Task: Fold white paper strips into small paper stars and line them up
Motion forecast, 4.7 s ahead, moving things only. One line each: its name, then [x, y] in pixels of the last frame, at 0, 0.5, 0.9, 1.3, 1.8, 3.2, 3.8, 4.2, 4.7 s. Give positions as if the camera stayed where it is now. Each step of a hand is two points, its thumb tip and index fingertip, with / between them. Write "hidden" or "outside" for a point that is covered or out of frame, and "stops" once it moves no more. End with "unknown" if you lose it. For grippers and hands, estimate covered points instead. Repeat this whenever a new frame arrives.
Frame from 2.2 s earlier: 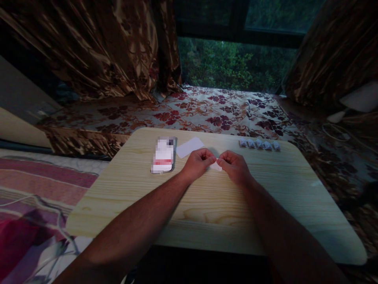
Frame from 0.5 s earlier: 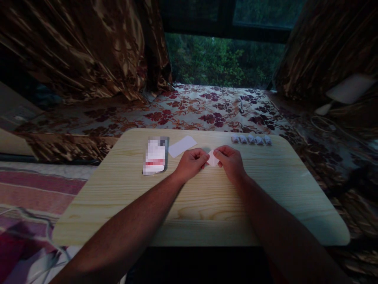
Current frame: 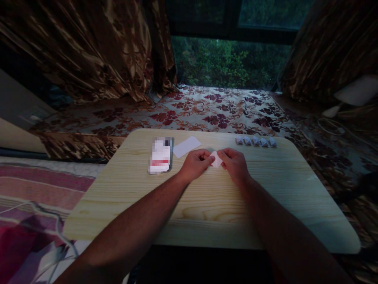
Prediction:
left hand: [217, 157]/[214, 161] [212, 154]/[211, 148] [211, 155]/[211, 148] [212, 157]/[212, 153] stops
right hand: [219, 150]/[219, 158] [229, 150]/[228, 150] [215, 158]/[216, 150] [219, 152]/[221, 153] [218, 154]/[220, 151] [221, 157]/[215, 155] [223, 158]/[220, 156] [221, 157]/[219, 157] [217, 159]/[215, 151]

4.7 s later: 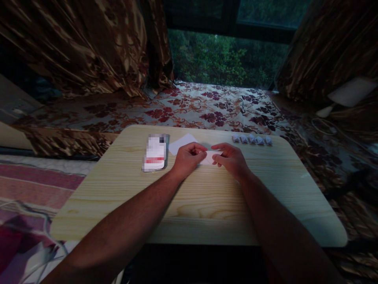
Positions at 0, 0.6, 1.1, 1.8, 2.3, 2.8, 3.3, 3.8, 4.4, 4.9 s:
right hand: [213, 157]/[211, 149] [211, 159]/[209, 151] [211, 156]/[212, 158] [213, 154]/[214, 157] [213, 156]/[213, 159] [213, 155]/[214, 159] [214, 153]/[216, 159] [216, 152]/[219, 158] [215, 156]/[215, 159] [215, 156]/[216, 160]

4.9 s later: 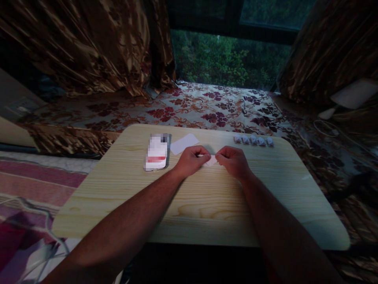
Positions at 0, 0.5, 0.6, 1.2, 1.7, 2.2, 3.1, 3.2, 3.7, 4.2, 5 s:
small folded white paper: [211, 160] [210, 162] [210, 162] [210, 161] [211, 159] [211, 158] [212, 157] [212, 154] [210, 149] [212, 152] [211, 154]
left hand: [211, 156]/[210, 158] [212, 157]/[210, 159] [212, 157]/[210, 159] [211, 155]/[210, 158] [211, 154]/[209, 157] [210, 154]/[208, 157] [212, 154]/[210, 154] [213, 155]/[211, 151] [209, 152]/[204, 144] [208, 152]/[207, 146] [203, 149]/[207, 143]
right hand: [217, 156]/[218, 160] [216, 158]/[216, 161] [216, 158]/[216, 161] [215, 156]/[216, 159] [216, 155]/[216, 158] [217, 155]/[218, 158] [217, 152]/[218, 156] [219, 151]/[219, 155] [221, 148]/[221, 150] [210, 160]/[212, 146] [220, 150]/[215, 145]

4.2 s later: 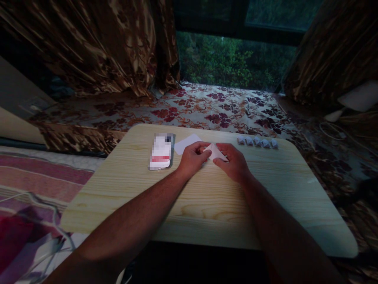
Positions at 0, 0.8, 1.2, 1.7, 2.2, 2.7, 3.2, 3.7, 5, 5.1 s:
right hand: [214, 160]/[216, 146] [224, 151]/[219, 145] [223, 150]/[220, 148] [221, 152]/[219, 150] [222, 151]/[220, 153] [221, 152]/[220, 150] [220, 152]/[221, 149] [220, 153]/[220, 149] [217, 155]/[222, 153] [218, 154]/[222, 152]

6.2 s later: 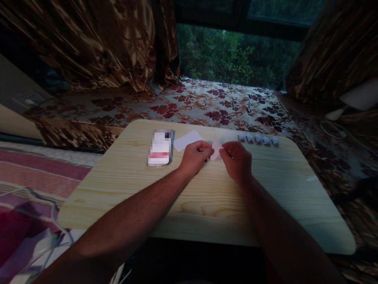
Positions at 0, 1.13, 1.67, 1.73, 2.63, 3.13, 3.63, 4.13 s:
right hand: [221, 150]/[223, 148] [222, 151]/[222, 149] [222, 151]/[222, 149] [222, 151]/[222, 149] [219, 152]/[216, 153] [218, 153]/[214, 155] [219, 155]/[217, 156] [220, 154]/[217, 149]

